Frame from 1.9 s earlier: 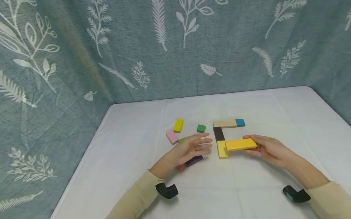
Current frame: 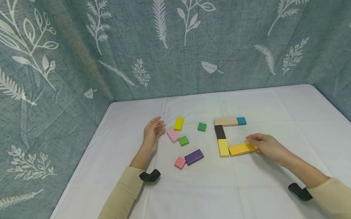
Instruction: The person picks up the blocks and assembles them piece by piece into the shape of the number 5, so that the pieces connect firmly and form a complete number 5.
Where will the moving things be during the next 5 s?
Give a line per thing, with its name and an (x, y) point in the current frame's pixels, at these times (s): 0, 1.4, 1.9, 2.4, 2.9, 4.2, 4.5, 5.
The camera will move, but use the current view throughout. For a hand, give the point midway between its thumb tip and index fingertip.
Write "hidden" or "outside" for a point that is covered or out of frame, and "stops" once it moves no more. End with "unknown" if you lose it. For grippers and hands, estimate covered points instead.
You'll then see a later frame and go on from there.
left hand: (153, 119) (156, 117) (156, 118) (157, 114) (161, 114) (165, 113) (164, 113) (162, 112)
right hand: (238, 138) (238, 132) (238, 135) (229, 120) (212, 117) (177, 120) stops

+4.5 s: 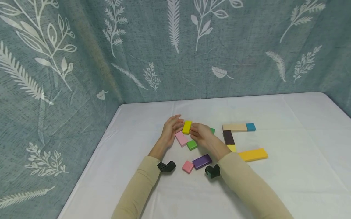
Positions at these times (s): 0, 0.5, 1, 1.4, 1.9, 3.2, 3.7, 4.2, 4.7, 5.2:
small dark green block: (213, 131) (213, 131) (213, 131) (213, 131) (213, 131) (207, 132) (205, 132) (207, 130) (228, 125) (264, 132)
left hand: (173, 116) (171, 116) (171, 117) (172, 117) (172, 117) (194, 118) (191, 118) (184, 114) (161, 114) (159, 115)
right hand: (185, 124) (185, 124) (185, 124) (185, 124) (186, 125) (202, 122) (200, 125) (200, 124) (221, 119) (254, 127)

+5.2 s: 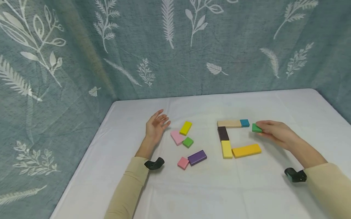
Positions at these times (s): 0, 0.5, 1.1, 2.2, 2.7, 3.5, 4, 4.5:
small dark green block: (257, 128) (266, 140) (266, 148) stops
left hand: (154, 111) (155, 112) (155, 112) (156, 112) (157, 113) (157, 113) (159, 111) (167, 110)
right hand: (247, 123) (255, 134) (254, 141) (254, 143) (253, 143) (255, 142) (248, 120) (207, 116)

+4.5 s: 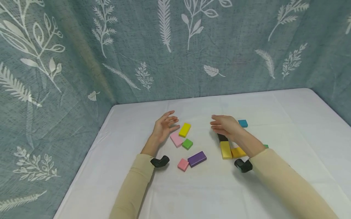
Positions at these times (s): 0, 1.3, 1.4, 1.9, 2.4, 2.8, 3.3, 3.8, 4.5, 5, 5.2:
bright yellow block: (185, 130) (184, 129) (184, 129) (185, 126) (213, 124) (241, 133) (267, 148) (270, 163) stops
right hand: (206, 117) (179, 127) (179, 127) (180, 124) (210, 122) (236, 131) (260, 145) (265, 160) (264, 160) (261, 159) (261, 159)

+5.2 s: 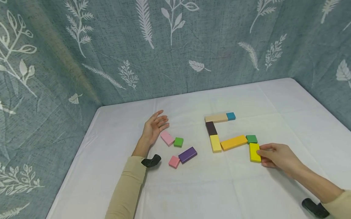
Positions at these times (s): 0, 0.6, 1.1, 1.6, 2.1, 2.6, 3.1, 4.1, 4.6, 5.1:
purple block: (188, 155) (188, 155) (188, 155) (188, 155) (188, 155) (185, 151) (184, 149) (189, 150) (203, 155) (222, 162)
left hand: (155, 111) (152, 112) (155, 117) (166, 123) (177, 130) (176, 131) (173, 130) stops
right hand: (249, 149) (250, 137) (222, 144) (196, 151) (188, 152) (188, 149) (186, 147) (184, 148) (198, 152) (216, 158)

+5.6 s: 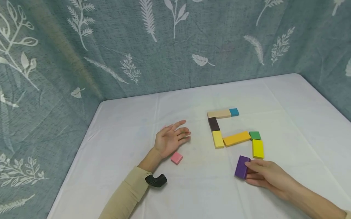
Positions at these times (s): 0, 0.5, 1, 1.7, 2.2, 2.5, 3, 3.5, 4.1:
purple block: (242, 167) (253, 168) (256, 168) stops
left hand: (173, 123) (173, 123) (171, 122) (171, 122) (171, 122) (169, 121) (144, 111) (145, 109) (154, 114)
right hand: (236, 163) (247, 163) (251, 163) (254, 162) (256, 163) (260, 158) (225, 135) (183, 131) (171, 134)

